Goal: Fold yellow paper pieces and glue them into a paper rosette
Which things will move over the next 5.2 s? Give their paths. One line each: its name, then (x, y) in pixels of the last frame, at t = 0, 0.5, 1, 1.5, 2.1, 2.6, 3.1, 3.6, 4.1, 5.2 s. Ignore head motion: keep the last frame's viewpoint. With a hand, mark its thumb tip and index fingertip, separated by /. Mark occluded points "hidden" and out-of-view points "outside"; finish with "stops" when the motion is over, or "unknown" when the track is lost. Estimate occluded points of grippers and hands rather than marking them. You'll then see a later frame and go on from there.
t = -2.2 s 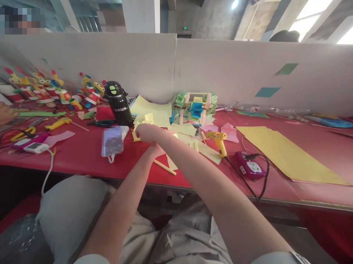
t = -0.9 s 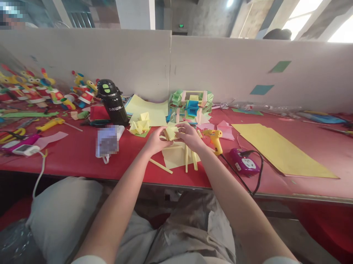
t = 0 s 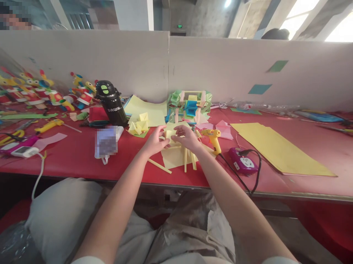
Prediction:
yellow hot glue gun: (213, 138) (213, 138) (213, 138) (213, 138) (213, 138) (213, 137) (210, 134) (197, 139) (191, 139) (218, 135)
left hand: (172, 139)/(168, 127) (172, 137)/(170, 133) (171, 138)/(170, 137) (177, 149)/(177, 131) (176, 144)/(177, 133) (173, 144)/(174, 134) stops
right hand: (172, 137)/(175, 130) (171, 135)/(171, 132) (171, 137)/(172, 136) (173, 137)/(171, 125) (172, 137)/(173, 128) (208, 136)/(213, 132) (206, 137)/(211, 133) (195, 140)/(198, 136) (190, 140)/(192, 138) (215, 136)/(219, 127)

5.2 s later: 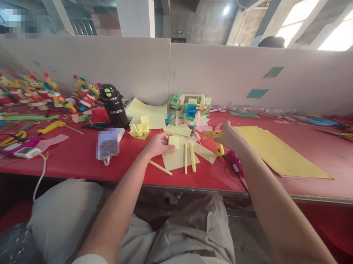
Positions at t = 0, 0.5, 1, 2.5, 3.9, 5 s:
pleated yellow paper rosette: (174, 142) (173, 142) (166, 142) (170, 139) stops
folded yellow paper piece: (142, 128) (142, 128) (141, 126) (175, 136) stops
left hand: (176, 148)/(173, 136) (175, 148)/(173, 137) (171, 148)/(169, 143) (177, 147)/(171, 131) (177, 146)/(171, 132) (177, 148)/(172, 134)
right hand: (214, 138)/(219, 129) (186, 124)/(183, 124) (150, 128)/(144, 127) (173, 137)/(177, 134) (176, 136)/(179, 133) (177, 136)/(179, 133)

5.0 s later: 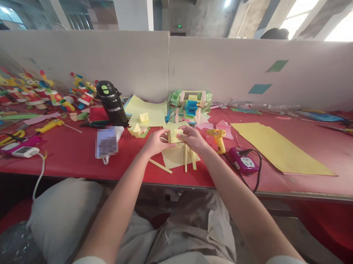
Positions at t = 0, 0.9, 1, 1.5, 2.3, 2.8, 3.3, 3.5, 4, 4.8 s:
yellow hot glue gun: (218, 137) (218, 137) (218, 137) (218, 137) (218, 137) (218, 137) (218, 136) (217, 136) (204, 136) (191, 139)
left hand: (177, 146)/(171, 132) (176, 142)/(171, 129) (177, 141)/(172, 130) (172, 140)/(170, 131) (179, 146)/(177, 133) (175, 144)/(171, 132) stops
right hand: (177, 134)/(179, 131) (175, 138)/(178, 132) (175, 139)/(178, 132) (175, 136)/(173, 133) (173, 135)/(179, 134) (193, 127)/(194, 126) (215, 139)/(217, 130) (215, 139)/(217, 132) (200, 139)/(203, 132) (189, 142)/(190, 136)

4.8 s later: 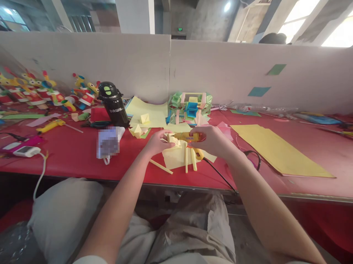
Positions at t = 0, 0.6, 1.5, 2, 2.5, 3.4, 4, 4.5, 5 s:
yellow hot glue gun: (192, 140) (193, 142) (215, 135) (217, 137) stops
folded yellow paper piece: (136, 131) (136, 131) (136, 131) (136, 131) (133, 132) (175, 133) (175, 135) hidden hidden
left hand: (175, 144)/(172, 134) (177, 145)/(173, 133) (175, 145)/(172, 134) (175, 146)/(172, 135) (168, 145)/(167, 136) (176, 145)/(171, 132) (177, 146)/(172, 131) (173, 135)/(173, 130) (172, 141)/(172, 130)
right hand: (190, 143)/(190, 138) (192, 145)/(191, 139) (213, 138)/(214, 127) (188, 122)/(184, 120) (140, 133)/(134, 133) (178, 133)/(176, 129) (175, 136)/(173, 131) (175, 136)/(173, 131) (172, 137)/(171, 133)

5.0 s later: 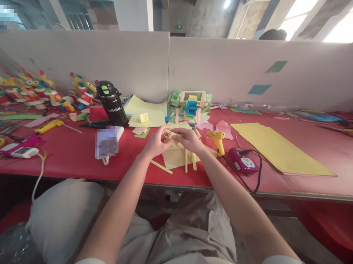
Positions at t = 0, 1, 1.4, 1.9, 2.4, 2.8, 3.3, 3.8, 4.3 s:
left hand: (172, 140)/(171, 129) (166, 138)/(169, 138) (172, 135)/(170, 131) (167, 132)/(165, 130) (168, 132)/(166, 129) (170, 132)/(166, 129) (171, 130)/(168, 130) (170, 130)/(166, 131) (168, 128)/(164, 129)
right hand: (172, 137)/(170, 132) (170, 137)/(171, 137) (173, 133)/(175, 125) (192, 122)/(192, 129) (189, 120)/(190, 127) (170, 137)/(173, 128) (175, 131)/(176, 128) (174, 130)/(172, 132) (175, 129)/(175, 131)

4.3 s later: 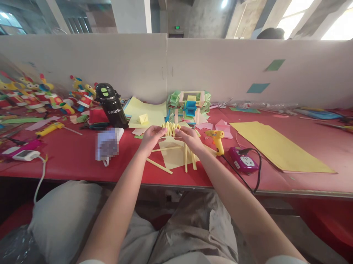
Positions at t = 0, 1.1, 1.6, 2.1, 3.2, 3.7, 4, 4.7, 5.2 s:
pleated yellow paper rosette: (170, 129) (148, 131) (148, 133) (147, 135) (152, 133) (155, 132) (150, 138) stops
long translucent glue stick: hidden hidden hidden (150, 90) (244, 82) (336, 109) (351, 111) outside (347, 112)
left hand: (167, 128)/(163, 130) (143, 124)/(143, 123) unknown
right hand: (174, 129)/(175, 131) (151, 101)/(152, 100) (152, 106)/(153, 103) (157, 93)/(154, 93) (228, 88)/(227, 95) (285, 114)/(281, 117) (295, 116)/(290, 119) (296, 122)/(292, 125) (298, 117)/(291, 120)

